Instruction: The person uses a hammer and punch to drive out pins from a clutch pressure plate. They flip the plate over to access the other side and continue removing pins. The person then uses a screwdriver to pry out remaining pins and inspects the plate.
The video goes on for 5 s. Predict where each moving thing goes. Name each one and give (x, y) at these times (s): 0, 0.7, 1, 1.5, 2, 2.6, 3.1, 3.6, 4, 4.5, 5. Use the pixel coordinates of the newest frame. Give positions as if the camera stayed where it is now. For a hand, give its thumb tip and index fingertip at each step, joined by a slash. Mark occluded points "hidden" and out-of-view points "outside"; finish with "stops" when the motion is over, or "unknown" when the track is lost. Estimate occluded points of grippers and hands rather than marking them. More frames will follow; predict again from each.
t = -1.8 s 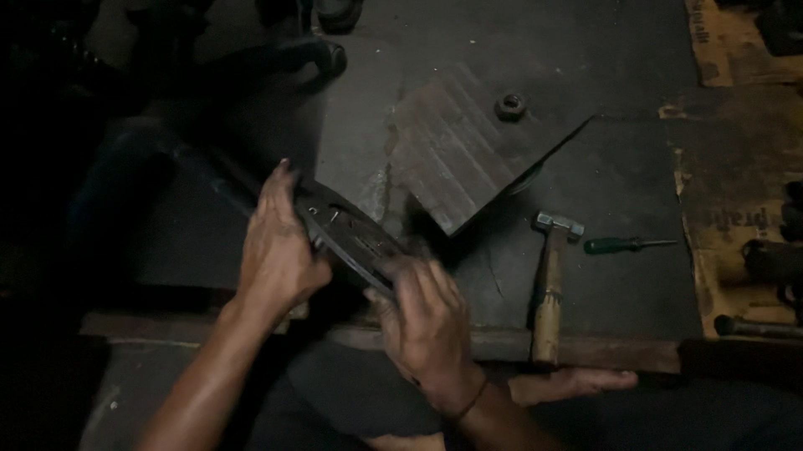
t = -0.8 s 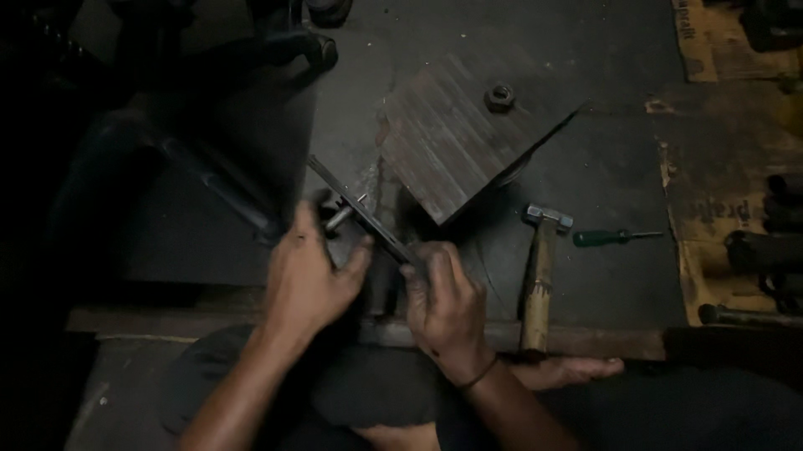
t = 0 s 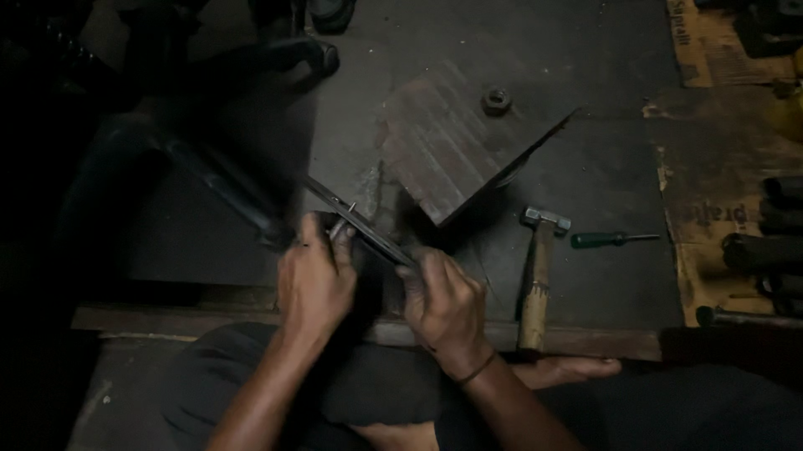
round clutch disc with springs: (373, 234) (367, 238) (358, 244) (351, 265) (365, 242) (379, 244) (371, 235) (378, 232) (393, 227) (384, 231) (365, 247)
steel pin punch: (340, 224) (337, 226) hidden hidden hidden hidden (335, 219) (343, 219) (283, 220) (349, 207) (321, 223)
left hand: (346, 239)/(312, 218) (339, 240)/(330, 238) (382, 290)/(313, 228) (336, 273)/(260, 253) (315, 210)/(285, 215) (312, 229)/(326, 219) (346, 212)/(315, 191) (349, 218)/(328, 200) (286, 223)/(289, 228) (349, 213)/(347, 200) (315, 212)/(302, 199)
right hand: (406, 263)/(416, 252) (408, 263)/(422, 263) (404, 278)/(415, 272) (368, 307)/(370, 284) (389, 272)/(406, 262) (401, 285)/(399, 268) (402, 256)/(414, 249) (421, 247)/(430, 241) (449, 246)/(457, 247) (438, 248)/(446, 246) (408, 274)/(418, 266)

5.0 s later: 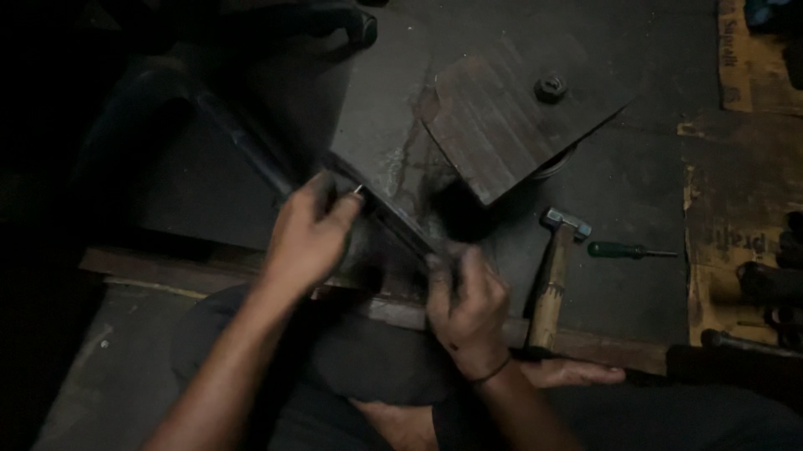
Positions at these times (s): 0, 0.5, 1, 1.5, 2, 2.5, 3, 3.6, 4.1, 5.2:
round clutch disc with springs: (395, 225) (386, 227) (366, 220) (367, 226) (359, 241) (349, 262) (344, 273) (377, 189) (365, 178) (363, 186)
steel pin punch: (353, 195) (346, 212) (338, 216) (326, 263) (382, 217) (328, 207) (306, 211) (348, 214) (362, 158) (356, 136)
left hand: (350, 183)/(336, 169) (321, 166)/(338, 220) (337, 175)/(353, 213) (340, 181)/(370, 208) (315, 186)/(322, 192) (320, 252)/(320, 218) (324, 251)/(325, 218) (353, 240)/(349, 218) (349, 175)/(331, 171) (364, 172)/(330, 158)
right hand: (435, 258)/(446, 252) (426, 275)/(437, 272) (352, 268)/(360, 238) (337, 259)/(326, 257) (397, 220)/(398, 206) (329, 208)/(321, 194) (320, 215)/(323, 192) (352, 223)/(372, 211) (370, 168)/(385, 152) (377, 123)/(383, 114)

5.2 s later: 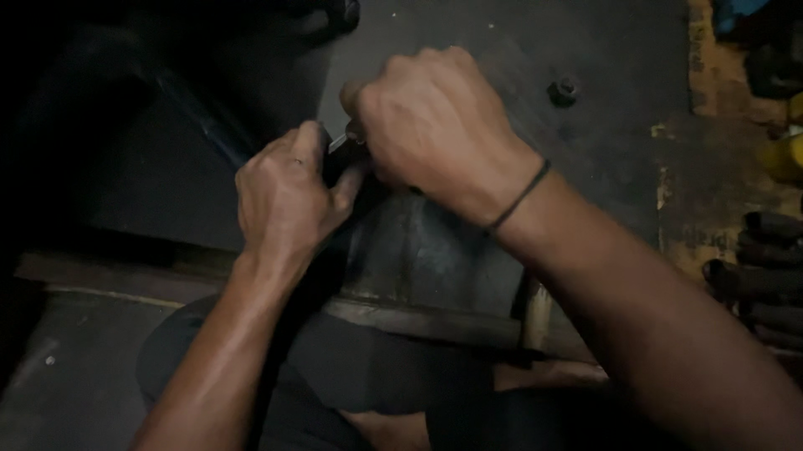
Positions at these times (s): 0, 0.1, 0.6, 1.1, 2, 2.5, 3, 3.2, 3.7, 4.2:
round clutch disc with springs: (355, 188) (358, 190) (359, 187) (359, 177) (383, 156) (383, 165) (340, 179) (330, 180) (334, 185) (333, 195)
steel pin punch: (351, 135) (351, 133) (344, 116) (311, 118) (360, 123) (353, 134) (295, 124) (270, 119) (306, 123) hidden
wooden-handled hammer: (537, 307) (537, 307) (531, 284) (527, 272) (463, 53) (447, 86) (465, 220) (423, 288) (450, 260) (499, 268)
left hand: (356, 172)/(320, 158) (359, 173)/(321, 159) (349, 134)/(334, 115) (336, 124)/(332, 112) (376, 129)/(358, 134) (376, 130)/(357, 131) (284, 124)/(308, 120) (217, 122)/(279, 143) (306, 185)/(295, 126) (324, 181)/(322, 134)
right hand: (376, 122)/(381, 112) (365, 122)/(380, 110) (386, 149)/(397, 86) (519, 248)/(549, 246) (544, 103)/(503, 1) (513, 127)/(474, 35) (457, 272)/(470, 212) (435, 323)/(436, 280) (443, 273)/(453, 248) (353, 151)/(368, 145)

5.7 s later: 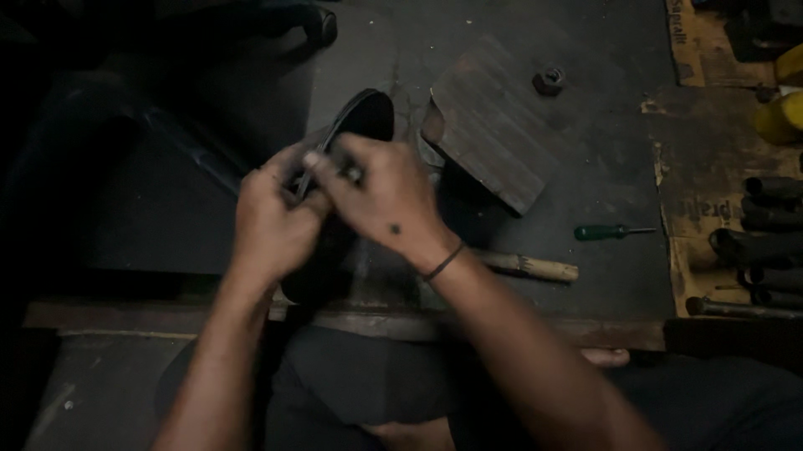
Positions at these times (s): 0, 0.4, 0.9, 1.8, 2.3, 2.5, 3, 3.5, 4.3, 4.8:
round clutch disc with springs: (335, 207) (337, 206) (339, 209) (342, 199) (346, 194) (352, 191) (353, 190) (344, 196) (284, 198) (314, 194)
steel pin punch: (354, 174) (378, 171) (367, 164) (393, 154) (387, 155) (396, 149) (399, 147) (402, 159) (361, 166) (334, 171)
left hand: (319, 195)/(307, 145) (315, 202)/(310, 145) (320, 199)/(315, 143) (329, 190)/(326, 142) (342, 174)/(334, 128) (339, 178)/(340, 131) (339, 185)/(338, 135) (330, 192)/(326, 137) (224, 178)/(198, 151) (270, 191)/(265, 144)
right hand: (317, 161)/(341, 174) (332, 155)/(339, 152) (332, 151)/(347, 146) (347, 147)/(348, 145) (352, 142)/(357, 140) (353, 134)/(360, 131) (363, 134)/(361, 135) (375, 158)/(366, 165) (413, 233)/(407, 230) (342, 186)/(338, 160)

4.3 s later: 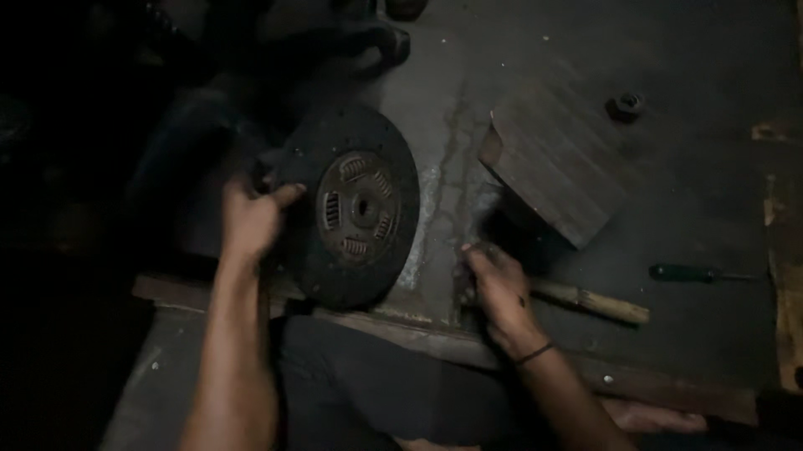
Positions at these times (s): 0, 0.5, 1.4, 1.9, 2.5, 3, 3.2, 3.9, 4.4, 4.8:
round clutch disc with springs: (349, 207) (374, 207) (380, 209) (382, 212) (395, 209) (380, 207) (367, 213) (363, 220) (362, 231) (376, 223)
steel pin punch: (421, 184) (394, 187) (392, 176) (393, 173) (407, 178) (467, 278) (499, 280) (492, 280) (487, 294) (522, 297)
left hand: (298, 185)/(280, 159) (335, 201)/(335, 158) (354, 201)/(354, 147) (362, 200)/(357, 141) (375, 195)/(372, 152) (352, 174)/(348, 146) (309, 171)/(308, 153) (258, 173)/(275, 170) (245, 170)/(262, 172) (249, 180)/(265, 175)
right hand: (468, 252)/(464, 248) (401, 201)/(399, 177) (401, 179)/(395, 167) (401, 177)/(407, 163) (418, 199)/(429, 182) (471, 280)/(469, 273) (504, 284)/(494, 281) (485, 285)/(469, 263) (468, 310)/(473, 273) (491, 318)/(512, 266)

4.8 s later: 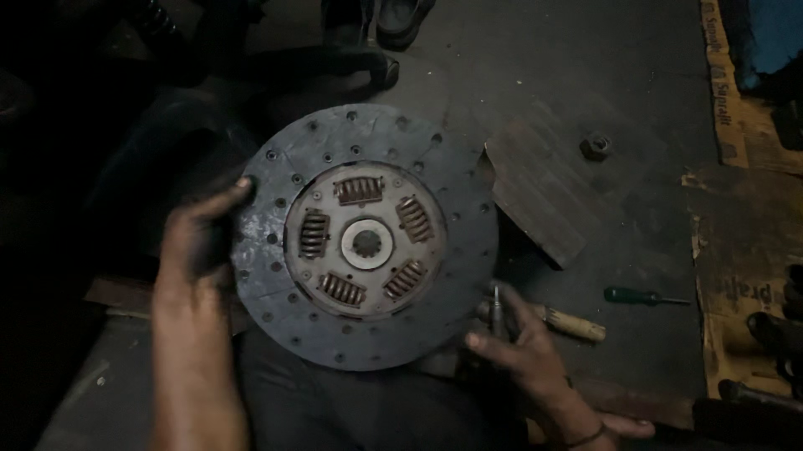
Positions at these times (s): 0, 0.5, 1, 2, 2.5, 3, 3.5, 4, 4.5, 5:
round clutch disc with springs: (365, 238) (411, 229) (418, 234) (419, 235) (417, 236) (420, 243) (450, 212) (450, 228) (461, 219) (440, 202)
steel pin punch: (497, 314) (555, 307) (555, 302) (551, 303) (549, 304) (568, 313) (549, 311) (526, 341) (538, 330) hidden
left hand: (245, 188)/(256, 184) (278, 187)/(309, 143) (289, 175)/(320, 148) (232, 151)/(322, 144) (232, 157)/(316, 147) (286, 163)/(329, 145) (436, 114)/(410, 93) (478, 127)/(428, 114) (488, 119)/(431, 92) (344, 179)/(349, 196)
right hand: (470, 333)/(487, 286) (524, 316)/(550, 285) (524, 315)/(540, 285) (519, 310)/(542, 284) (515, 312)/(538, 282) (530, 313)/(549, 295) (523, 303)/(526, 304) (493, 316)/(514, 307) (509, 299)/(510, 295) (421, 297)/(425, 289)

